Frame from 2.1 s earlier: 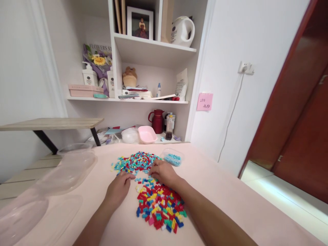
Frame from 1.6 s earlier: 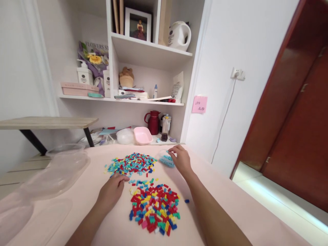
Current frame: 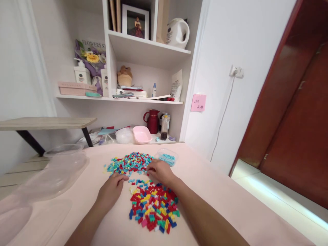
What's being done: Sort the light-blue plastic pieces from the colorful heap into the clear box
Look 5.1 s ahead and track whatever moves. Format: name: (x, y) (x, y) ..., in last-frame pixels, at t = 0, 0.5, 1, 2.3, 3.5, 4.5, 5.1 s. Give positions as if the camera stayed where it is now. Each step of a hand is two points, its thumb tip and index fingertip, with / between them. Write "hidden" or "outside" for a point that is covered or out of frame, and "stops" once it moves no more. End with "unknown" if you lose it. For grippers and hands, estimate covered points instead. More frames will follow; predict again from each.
light-blue plastic piece: (147, 171) (172, 152) hidden hidden hidden hidden hidden
light-blue plastic piece: hidden hidden hidden (138, 173) (171, 150) hidden hidden
light-blue plastic piece: hidden hidden hidden hidden hidden (134, 183) (142, 173)
left hand: (122, 180)/(129, 180) (122, 180)/(130, 180) (121, 181)/(129, 181) (121, 182)/(129, 182) (122, 180)/(129, 180) (122, 185)/(131, 189) (122, 184)/(131, 184)
right hand: (149, 172)/(147, 171) (175, 152)/(172, 150) (148, 174)/(142, 176) (144, 176)/(138, 172) (173, 151)/(170, 149) (139, 182)/(133, 181) (145, 173)/(143, 174)

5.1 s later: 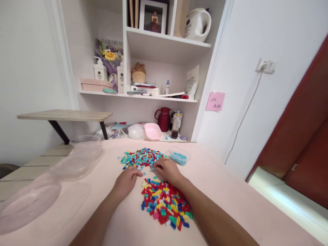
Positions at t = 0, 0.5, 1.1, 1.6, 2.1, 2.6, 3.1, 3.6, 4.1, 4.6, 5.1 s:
light-blue plastic piece: (153, 168) (184, 149) hidden hidden hidden hidden hidden hidden hidden hidden hidden
light-blue plastic piece: hidden hidden hidden hidden hidden hidden hidden (158, 168) (160, 168) (160, 168) (166, 157)
right hand: (157, 168)/(154, 169) (186, 151)/(184, 148) (156, 171)/(152, 167) (168, 163)/(162, 161) (164, 167)/(158, 165) (166, 167)/(159, 167) (162, 167)/(154, 164) (162, 172)/(159, 170) (164, 171)/(159, 169) (164, 171)/(161, 169) (170, 161)/(166, 160)

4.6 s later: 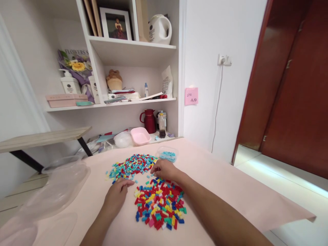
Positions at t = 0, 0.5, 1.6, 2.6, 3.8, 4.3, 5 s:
light-blue plastic piece: (151, 173) (155, 161) hidden hidden hidden hidden hidden
right hand: (155, 175)/(152, 174) (159, 164)/(156, 164) (152, 175)/(147, 174) (151, 178)/(150, 177) (150, 173)/(143, 172) (150, 173)/(143, 172) (149, 173)/(143, 169)

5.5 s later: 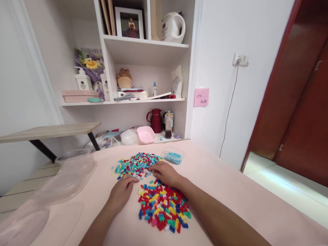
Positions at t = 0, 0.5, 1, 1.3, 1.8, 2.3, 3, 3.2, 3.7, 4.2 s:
light-blue plastic piece: hidden hidden hidden hidden (151, 172) (154, 171) (175, 147) hidden hidden hidden
right hand: (154, 174)/(149, 171) (154, 175)/(148, 176) (156, 174)/(149, 175) (155, 176)/(147, 175) (156, 176)/(151, 172) (158, 174)/(154, 173) (177, 149)/(174, 146) (174, 151)/(171, 146) (157, 178)/(152, 176) (156, 178)/(153, 177)

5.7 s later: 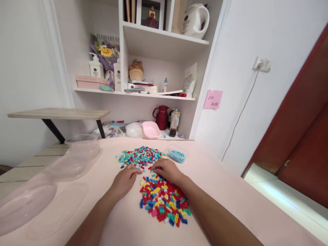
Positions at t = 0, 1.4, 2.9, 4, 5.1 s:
light-blue plastic piece: hidden hidden (152, 168) (165, 153) hidden
right hand: (155, 172)/(151, 171) (156, 168)/(149, 168) (158, 169)/(153, 169) (167, 154)/(165, 155) (160, 165)/(151, 166)

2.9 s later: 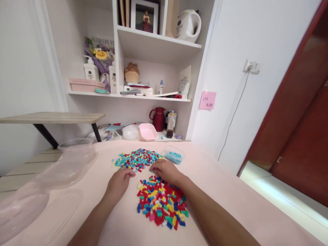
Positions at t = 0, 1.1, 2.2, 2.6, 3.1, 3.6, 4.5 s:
light-blue plastic piece: (150, 171) (162, 155) hidden hidden hidden hidden hidden
light-blue plastic piece: hidden hidden hidden hidden hidden (154, 169) (172, 147)
left hand: (127, 176)/(135, 177) (128, 175)/(135, 176) (132, 178)/(140, 171) stops
right hand: (156, 171)/(150, 172) (164, 157)/(162, 157) (157, 168)/(148, 169) (159, 169)/(153, 164) (158, 172)/(151, 167) (158, 172)/(155, 171) (175, 150)/(171, 148)

